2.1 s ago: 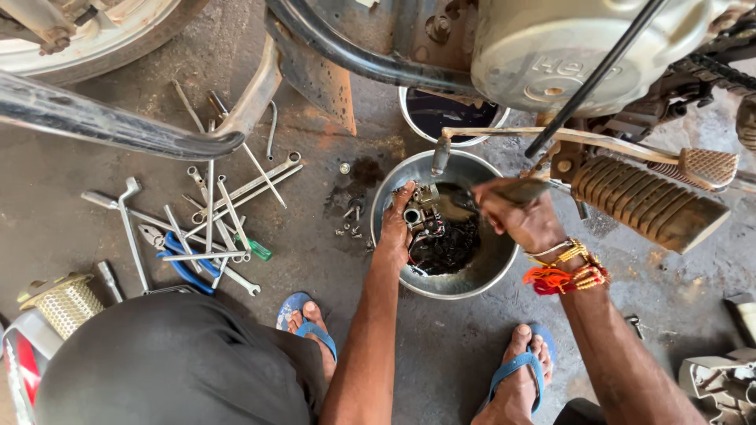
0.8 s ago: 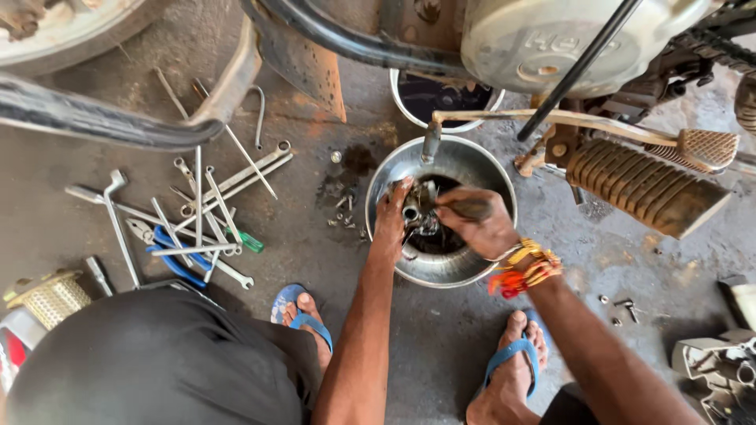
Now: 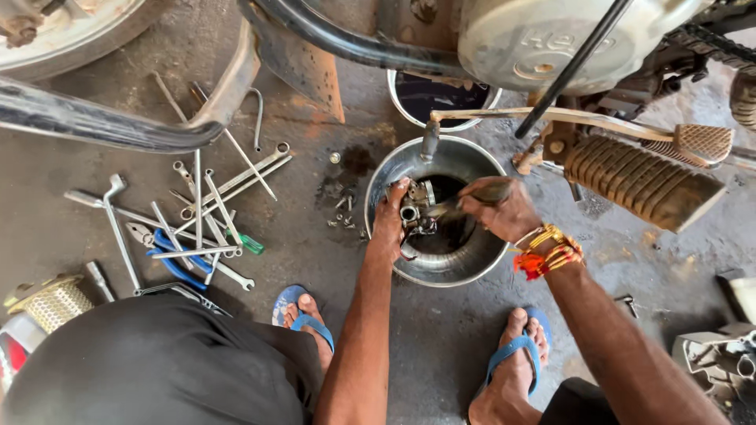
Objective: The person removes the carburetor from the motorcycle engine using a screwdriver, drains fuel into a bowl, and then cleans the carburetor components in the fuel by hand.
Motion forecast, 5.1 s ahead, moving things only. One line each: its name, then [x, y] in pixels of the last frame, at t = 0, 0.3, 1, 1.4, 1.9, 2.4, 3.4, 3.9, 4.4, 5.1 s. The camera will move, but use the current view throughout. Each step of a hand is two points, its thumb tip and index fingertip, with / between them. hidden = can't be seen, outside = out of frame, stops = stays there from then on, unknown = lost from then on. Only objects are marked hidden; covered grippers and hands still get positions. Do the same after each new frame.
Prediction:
metal carburetor: [418, 210] [421, 208] [425, 206] [414, 207] [414, 205] [417, 201] [431, 205] [430, 191] [413, 197] [411, 202]
wooden-handled paintbrush: [470, 201] [463, 248] [464, 191] [470, 201] [483, 193] [465, 202] [470, 187] [495, 162] [487, 202] [488, 180]
left hand: [402, 185]/[407, 190] [404, 179]/[417, 184] [406, 181]/[408, 188] [399, 180]/[408, 183] [395, 183]/[407, 187] [397, 175]/[414, 184] [408, 178]/[421, 178] [402, 175]/[417, 168] [389, 182]/[427, 184] [369, 188]/[413, 194]
right hand: [466, 207]/[468, 197] [452, 248]/[457, 230] [452, 199]/[452, 188] [465, 207]/[464, 201] [461, 211]/[453, 204] [468, 213]/[459, 199] [449, 180]/[443, 172] [468, 152]/[465, 162] [479, 206]/[475, 198] [476, 188]/[471, 180]

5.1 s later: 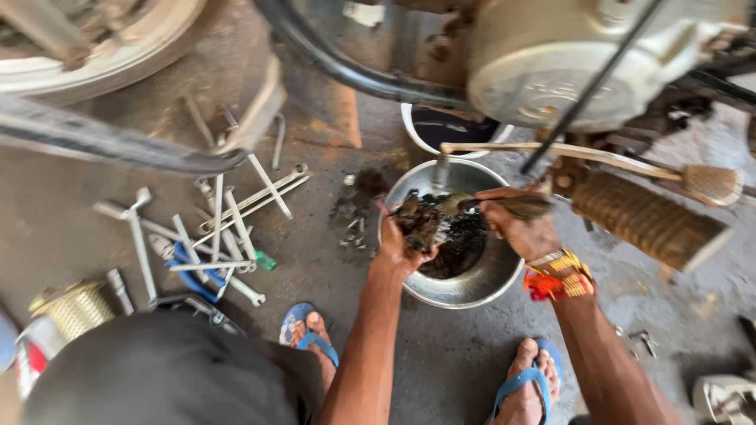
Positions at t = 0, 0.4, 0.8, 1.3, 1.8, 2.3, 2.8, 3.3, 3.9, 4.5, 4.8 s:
metal carburetor: [419, 223] [419, 227] [428, 220] [428, 212] [438, 212] [432, 221] [430, 220] [441, 222] stops
wooden-handled paintbrush: [494, 204] [485, 212] [477, 244] [476, 218] [489, 203] [473, 237] [477, 244] [483, 198] [476, 209] [473, 192] [542, 199]
left hand: [378, 208]/[421, 216] [387, 210]/[419, 212] [409, 197]/[428, 203] [408, 194]/[423, 199] [417, 202]/[413, 204] [414, 202]/[431, 202] [408, 190]/[429, 203] [420, 195]/[436, 211] [415, 200]/[432, 211] [417, 205]/[434, 217] [409, 202]/[427, 204]
right hand: [483, 212]/[478, 205] [476, 211]/[472, 205] [467, 247]/[473, 237] [470, 207]/[467, 213] [484, 192]/[481, 201] [458, 224]/[455, 236] [462, 254]/[464, 240] [472, 220]/[464, 199] [466, 220]/[461, 210] [468, 198]/[463, 191] [511, 196]/[508, 190]

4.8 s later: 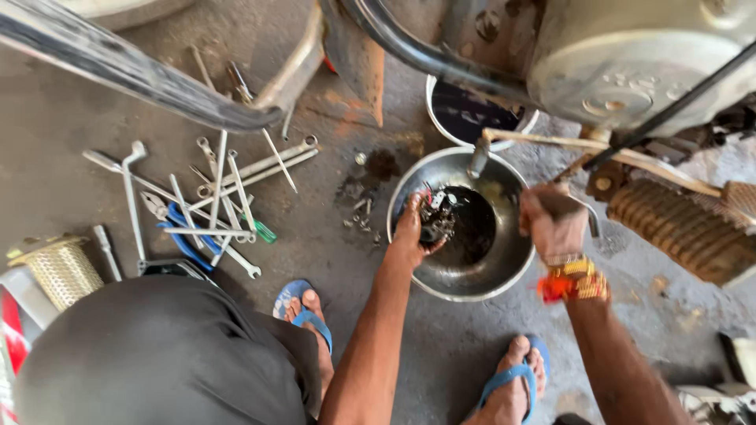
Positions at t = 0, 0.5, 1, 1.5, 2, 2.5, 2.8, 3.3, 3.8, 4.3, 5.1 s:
wooden-handled paintbrush: [548, 204] [466, 219] [463, 218] [477, 206] [477, 251] [492, 196] [473, 202] [487, 197] [482, 209] [507, 214] [505, 211]
left hand: [414, 193]/[430, 197] [428, 191]/[437, 205] [422, 196]/[433, 209] [426, 192]/[436, 202] [423, 187]/[433, 201] [429, 195]/[438, 212] [429, 194]/[439, 207] [424, 196]/[429, 208] [419, 191]/[427, 204] [407, 187]/[434, 202] [409, 190]/[444, 204]
right hand: [518, 198]/[514, 191] [460, 227]/[456, 209] [455, 231]/[451, 211] [471, 213]/[457, 211] [473, 258]/[478, 241] [490, 196]/[474, 188] [451, 231]/[448, 215] [477, 217]/[462, 212] [476, 217]/[469, 211] [527, 198]/[498, 208] [492, 201]/[487, 200]

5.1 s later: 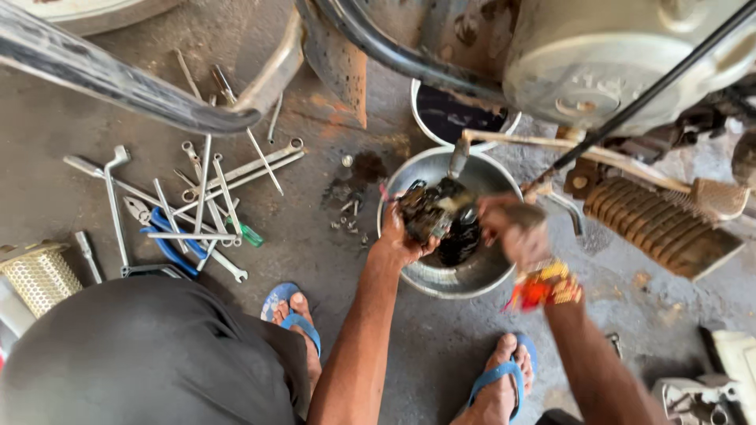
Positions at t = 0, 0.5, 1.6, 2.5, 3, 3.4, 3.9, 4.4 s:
wooden-handled paintbrush: [496, 210] [492, 202] [492, 208] [510, 219] [506, 215] [477, 215] [475, 243] [498, 214]
left hand: [402, 190]/[436, 203] [403, 199]/[431, 208] [396, 199]/[425, 201] [419, 209]/[425, 199] [430, 191]/[426, 197] [424, 205]/[442, 189] [418, 187]/[416, 192] [401, 208]/[427, 211]
right hand: [483, 200]/[479, 199] [482, 194]/[477, 191] [494, 202]/[485, 202] [492, 209]/[492, 221] [501, 207]/[497, 208] [476, 224]/[465, 209] [468, 240]/[472, 232] [498, 204]/[489, 209]

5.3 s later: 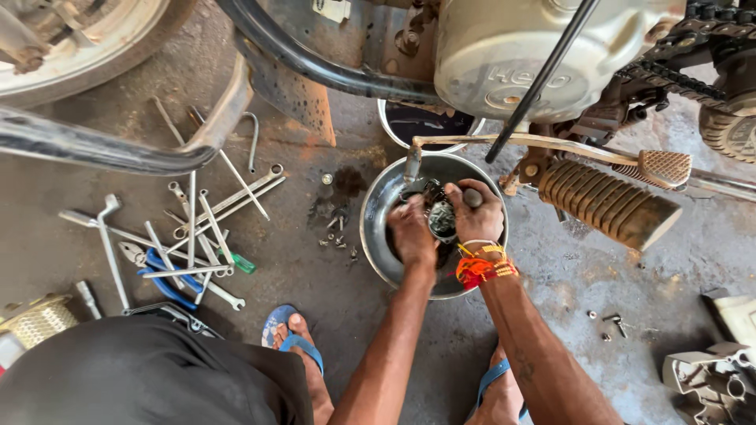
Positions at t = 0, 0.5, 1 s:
metal carburetor: [438, 214] [425, 222] [417, 223]
wooden-handled paintbrush: [471, 197] [460, 253] [484, 202]
left hand: [414, 199]/[411, 207] [398, 195]/[417, 204] [394, 200]/[411, 207]
right hand: [451, 188]/[462, 189] [458, 260]/[458, 252] [478, 203]/[472, 197]

